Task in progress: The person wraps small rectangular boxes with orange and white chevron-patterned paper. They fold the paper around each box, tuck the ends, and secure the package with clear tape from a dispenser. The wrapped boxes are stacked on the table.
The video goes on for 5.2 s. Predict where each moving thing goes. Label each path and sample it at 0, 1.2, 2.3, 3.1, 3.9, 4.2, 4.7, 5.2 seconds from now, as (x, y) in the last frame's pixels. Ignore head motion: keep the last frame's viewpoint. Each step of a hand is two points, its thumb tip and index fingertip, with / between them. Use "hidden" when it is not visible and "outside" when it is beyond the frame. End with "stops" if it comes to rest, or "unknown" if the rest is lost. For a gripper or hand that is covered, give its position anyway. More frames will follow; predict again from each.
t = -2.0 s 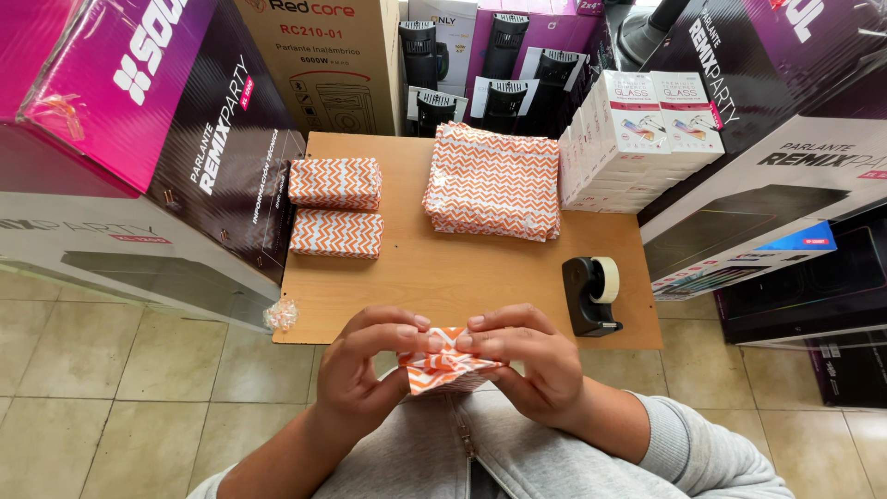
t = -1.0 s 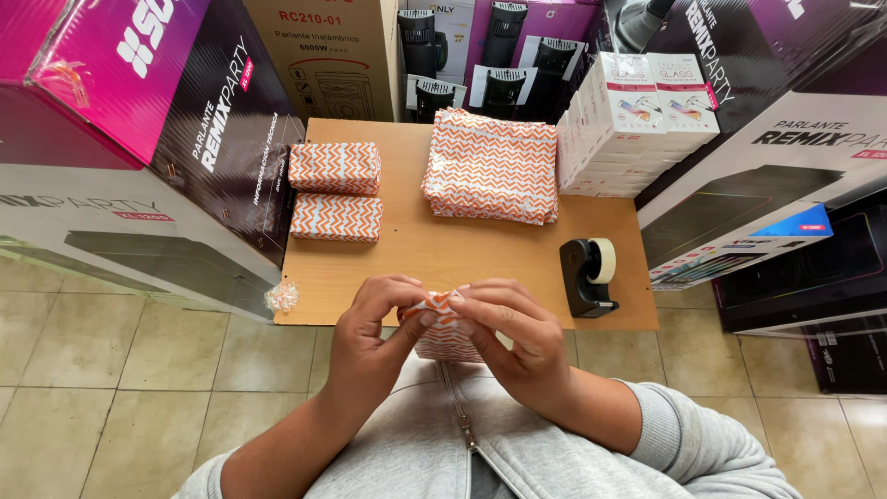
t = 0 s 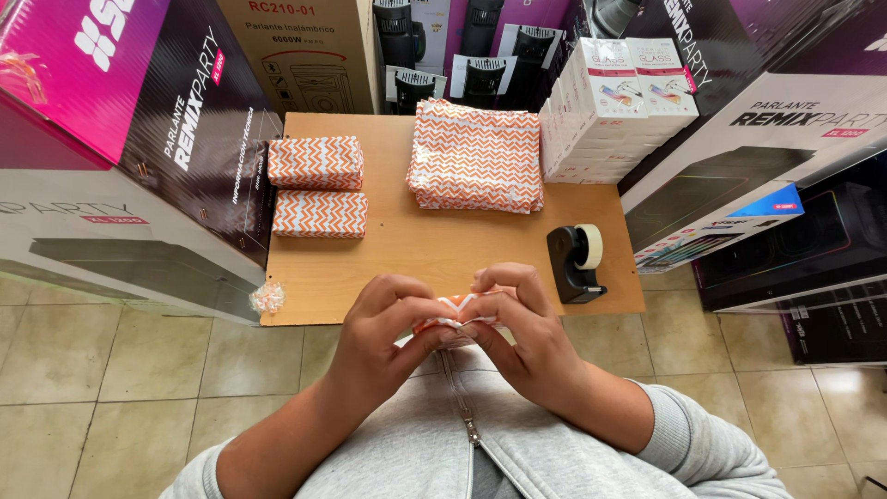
box wrapped in orange chevron paper: (450, 319) (478, 311) (518, 330) (489, 275) (448, 279) (392, 212) (314, 208) (310, 206)
left hand: (450, 328)/(454, 312) (444, 332)/(461, 309) (460, 351)/(478, 334) (475, 332)/(496, 319) (480, 301)/(499, 290) (401, 333)/(413, 320) (246, 417)/(256, 402) (222, 398)/(235, 387)
right hand: (473, 324)/(462, 314) (497, 341)/(494, 317) (571, 324)/(568, 324) (506, 312)/(539, 319) (492, 309)/(484, 280) (431, 230)/(440, 225) (352, 218)/(373, 218) (375, 201)/(390, 193)

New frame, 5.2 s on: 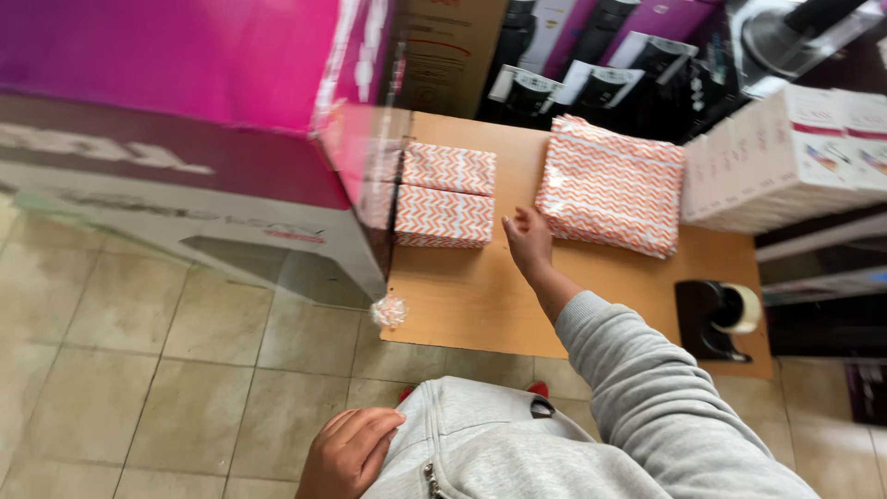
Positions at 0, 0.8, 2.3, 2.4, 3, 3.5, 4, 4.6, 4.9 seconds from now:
orange chevron wrapping paper sheet: (611, 184) (634, 185) (553, 312) (541, 317) (521, 312) (516, 310) (523, 308) stops
white tempered glass box: (818, 137) (818, 137) (593, 311) (568, 324) (547, 331) stops
left hand: (389, 431)/(401, 421) (523, 391)/(525, 375) (549, 365)/(547, 367) (555, 366)/(555, 366) (540, 361)/(537, 317) (526, 359)/(514, 323) (520, 362)/(512, 325) (527, 355)/(519, 323) (527, 355)/(517, 323)
right hand: (503, 218)/(515, 209) (668, 209)/(655, 196) (629, 328)/(620, 327) (603, 333)/(592, 331) (567, 327)/(549, 306) (573, 344)/(554, 302) (580, 340)/(564, 298) (746, 345)/(769, 337) (729, 346)/(727, 346)

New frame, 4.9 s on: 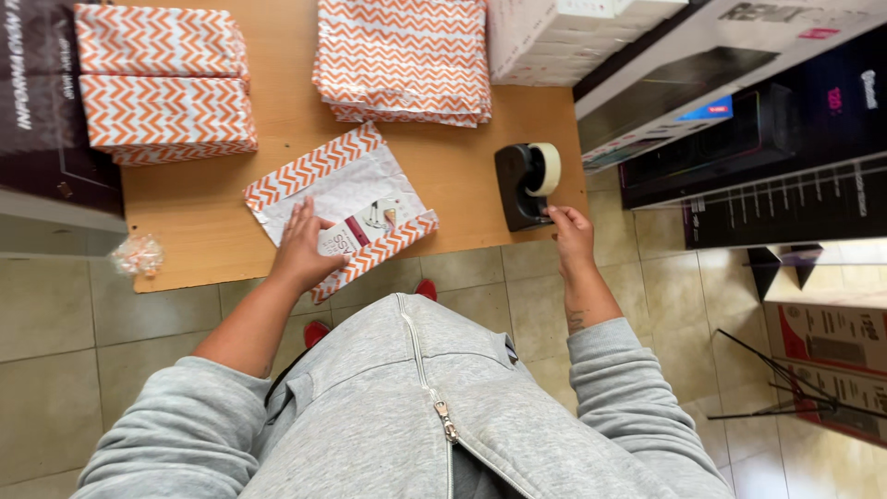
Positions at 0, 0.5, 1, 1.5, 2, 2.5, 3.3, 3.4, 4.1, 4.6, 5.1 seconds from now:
orange chevron wrapping paper sheet: (341, 211) (342, 209) (339, 211) (334, 212) (335, 214) (343, 226) (357, 224) (342, 233) (288, 175) (310, 249) (367, 291)
white tempered glass box: (363, 229) (364, 228) (356, 236) (356, 232) (349, 238) (352, 251) (359, 228) (342, 233) (288, 175) (310, 249) (367, 291)
left hand: (347, 262)/(332, 229) (350, 260)/(333, 227) (349, 263)/(334, 231) (348, 264)/(332, 233) (348, 235)/(330, 237) (315, 205)/(294, 175) (370, 231)/(360, 233) (322, 191)/(314, 188) (287, 219)/(274, 205) (295, 281)/(256, 234) (344, 296)/(320, 284)
right hand: (549, 206)/(548, 207) (488, 262)/(491, 271) (368, 247)/(371, 233) (399, 230)/(393, 217) (384, 270)/(353, 243) (372, 266)/(360, 255) (374, 215)/(372, 210) (371, 214)/(370, 211) (335, 205)/(341, 169) (384, 261)/(390, 249) (407, 291)/(418, 280)

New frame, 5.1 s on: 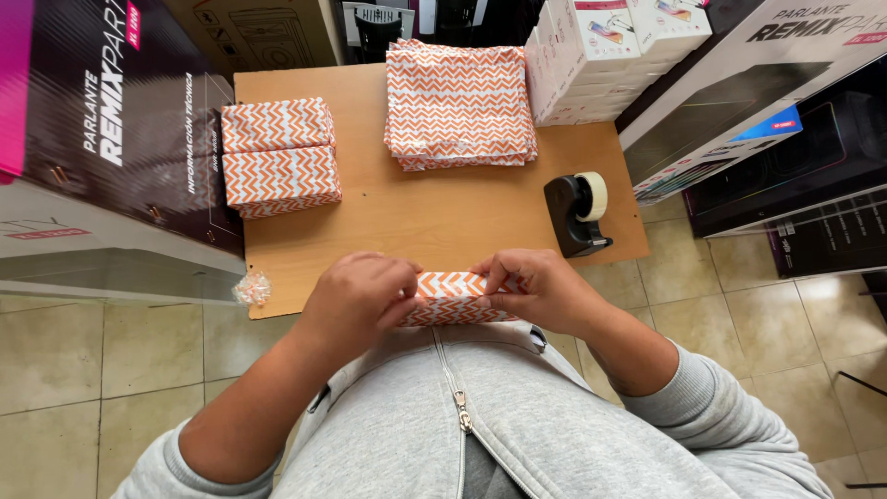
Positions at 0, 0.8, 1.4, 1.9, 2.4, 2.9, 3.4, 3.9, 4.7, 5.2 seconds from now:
orange chevron wrapping paper sheet: (446, 298) (492, 276) (498, 289) (484, 288) (447, 298) (477, 297) (468, 313) (472, 309) (470, 319) (438, 291)
white tempered glass box: (446, 298) (492, 276) (498, 289) (484, 288) (447, 298) (477, 297) (468, 313) (472, 309) (470, 319) (439, 294)
left hand: (427, 302)/(408, 291) (496, 278)/(509, 268) (462, 281)/(487, 271) (428, 295)/(457, 280) (384, 315)/(416, 295) (411, 328)/(451, 305) (436, 335)/(459, 326) (430, 327)/(448, 318) (457, 335)/(463, 332) (422, 339)/(360, 280)
right hand: (480, 299)/(490, 289) (517, 275)/(520, 263) (526, 271)/(519, 260) (599, 216)/(601, 203) (610, 253)/(604, 260) (557, 258)/(551, 269) (489, 308)/(509, 302) (527, 272)/(555, 263) (467, 343)/(491, 307) (489, 310)/(520, 296)

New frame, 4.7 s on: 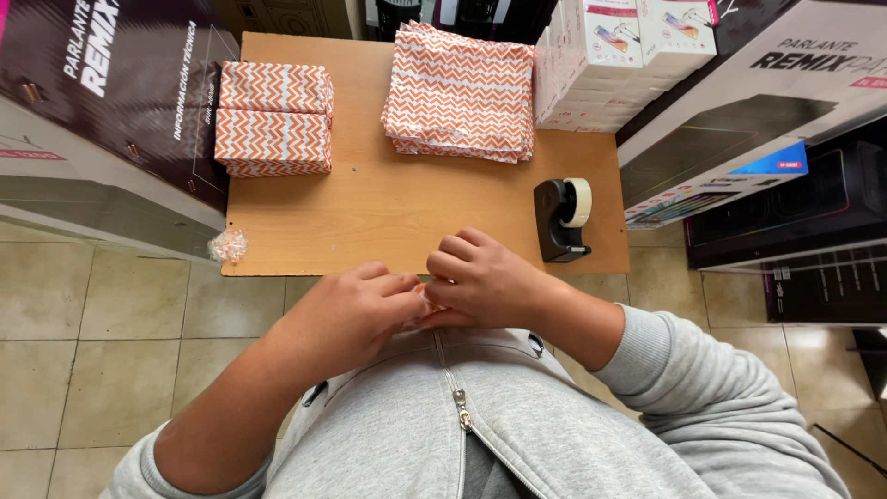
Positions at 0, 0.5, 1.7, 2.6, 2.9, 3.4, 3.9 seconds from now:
orange chevron wrapping paper sheet: (423, 302) (390, 267) (387, 306) (388, 299) (400, 295) (351, 272) (381, 263)
white tempered glass box: (423, 302) (390, 270) (387, 306) (388, 299) (400, 295) (351, 272) (381, 263)
left hand: (409, 317)/(415, 314) (366, 311)/(312, 243) (338, 337)/(330, 327) (347, 324)/(364, 304) (365, 322)/(378, 297) (322, 300)/(323, 278) (351, 292)/(352, 271)
right hand: (414, 325)/(445, 293) (438, 293)/(474, 285) (454, 306)/(466, 284) (423, 318)/(419, 284) (444, 315)/(444, 280) (583, 244)/(572, 240) (577, 268)/(567, 279)

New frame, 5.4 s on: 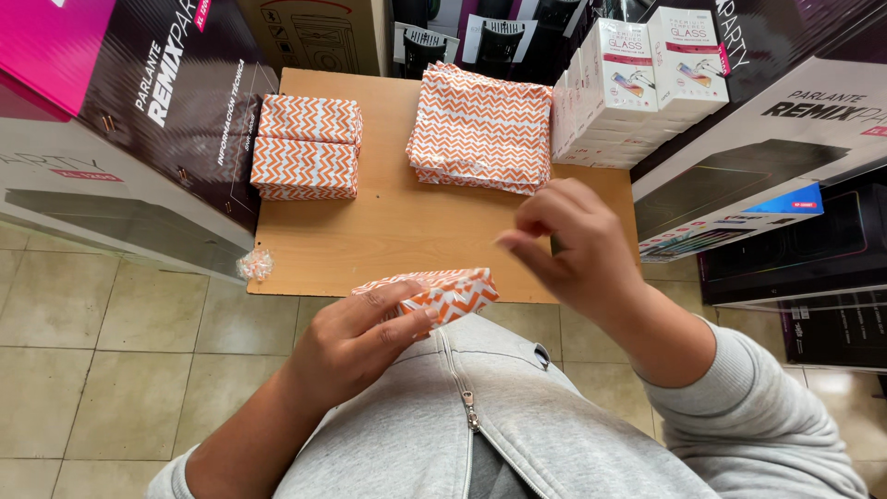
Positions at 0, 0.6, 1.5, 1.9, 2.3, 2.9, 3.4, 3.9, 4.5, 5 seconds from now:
orange chevron wrapping paper sheet: (427, 297) (416, 297) (376, 274) (450, 227) (453, 309) (429, 322) (426, 320) (428, 336) stops
white tempered glass box: (427, 297) (416, 297) (376, 274) (450, 227) (455, 305) (440, 313) (434, 310) (420, 316) (433, 330) (428, 329)
left hand: (417, 329)/(433, 316) (442, 328)/(462, 320) (436, 290)/(455, 275) (430, 326)/(378, 261) (410, 323)/(400, 293) (393, 332)/(413, 303) (401, 364)/(395, 308) (398, 295)/(420, 296) (455, 305)/(454, 309) (441, 293)/(428, 304)
right hand: (492, 237)/(520, 235) (435, 317)/(447, 232) (451, 270)/(437, 247) (453, 262)/(439, 237) (491, 318)/(510, 276) (478, 329)/(475, 304) (475, 325)/(477, 302) (476, 313)/(462, 306) (479, 311)/(469, 290) (475, 315)/(456, 314)

